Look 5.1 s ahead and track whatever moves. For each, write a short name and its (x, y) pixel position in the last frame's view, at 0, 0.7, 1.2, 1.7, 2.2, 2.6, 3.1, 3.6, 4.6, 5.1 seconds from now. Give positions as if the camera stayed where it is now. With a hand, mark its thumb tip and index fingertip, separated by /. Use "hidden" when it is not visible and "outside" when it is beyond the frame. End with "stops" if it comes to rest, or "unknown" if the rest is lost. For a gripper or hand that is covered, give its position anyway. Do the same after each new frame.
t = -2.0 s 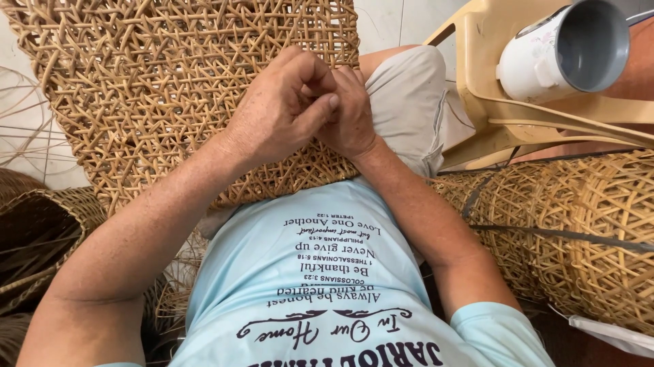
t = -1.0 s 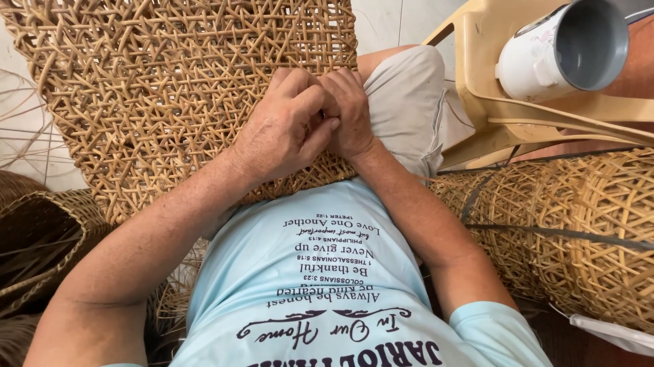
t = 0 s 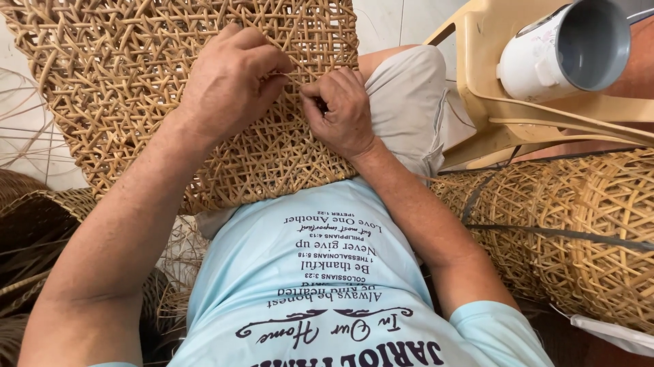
thin rattan strand: (293, 81) (306, 86) (315, 72) hidden hidden hidden hidden hidden hidden hidden
left hand: (289, 80)/(287, 68) (296, 91)/(289, 83) (307, 69)/(312, 61) (341, 82)/(345, 61) (332, 77)/(336, 53) (339, 84)/(343, 51) (341, 81)/(342, 46) (329, 70)/(329, 45) (336, 80)/(336, 47) (338, 83)/(338, 48)
right hand: (310, 92)/(309, 98) (307, 92)/(313, 101) (308, 90)/(311, 98) (312, 97)/(318, 95) (315, 94)/(316, 94) (312, 96)/(320, 96) (310, 98)/(320, 97) (315, 94)/(312, 89) (315, 94)/(321, 95) (316, 93)/(323, 99)

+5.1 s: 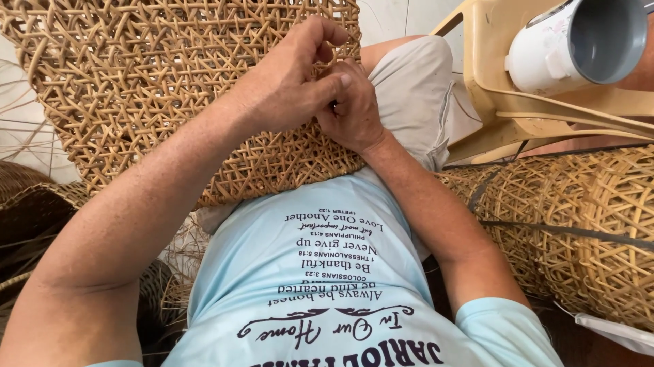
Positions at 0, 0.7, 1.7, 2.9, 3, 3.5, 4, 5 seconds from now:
left hand: (343, 76)/(342, 39) (329, 52)/(329, 32) (323, 69)/(328, 49) (334, 65)/(333, 43) (334, 67)/(334, 44) (329, 76)/(330, 43) (316, 69)/(316, 46) (331, 106)/(325, 97)

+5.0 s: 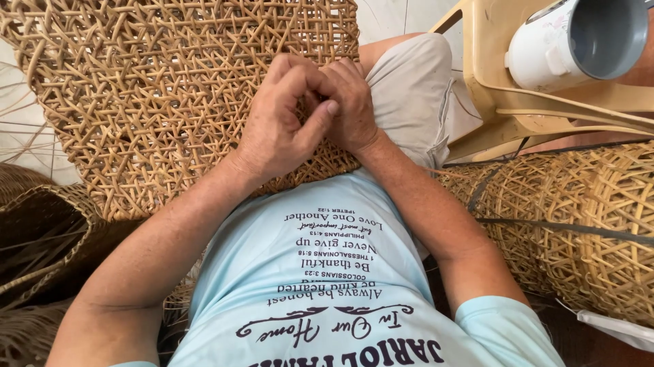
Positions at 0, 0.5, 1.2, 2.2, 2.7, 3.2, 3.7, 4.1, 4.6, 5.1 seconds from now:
thin rattan strand: hidden hidden hidden (299, 76) (301, 77) (310, 76) (311, 77) (310, 77) (303, 64) hidden
left hand: (329, 104)/(323, 95) (336, 121)/(334, 111) (351, 139)/(344, 113) (299, 82)/(304, 73) (299, 80)/(287, 66) (298, 82)/(289, 72) (304, 83)/(286, 76) (299, 79)/(279, 72) (295, 64)/(301, 56) (349, 82)/(351, 37)

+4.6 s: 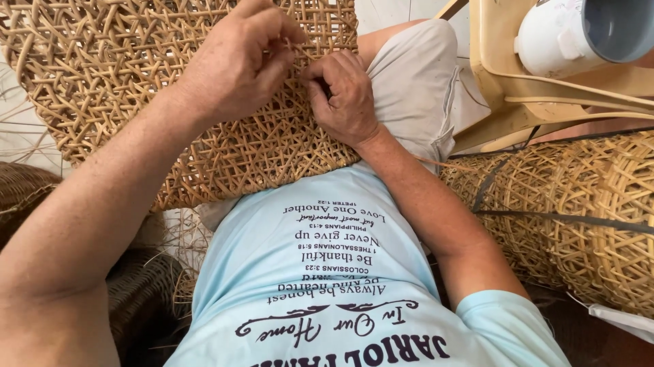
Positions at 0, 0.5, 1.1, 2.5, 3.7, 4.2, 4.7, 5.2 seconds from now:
large open-weave rattan basket: (181, 83) (181, 84) (185, 84) (183, 83) (182, 91) stops
thin rattan strand: (299, 53) hidden hidden hidden hidden hidden hidden (285, 71)
left hand: (290, 54)/(296, 45) (346, 71)/(348, 23) (335, 58)/(333, 25) (365, 80)/(351, 48) (291, 74)/(310, 55) (303, 62)/(313, 53) (302, 63)/(311, 57) (273, 56)/(273, 49)

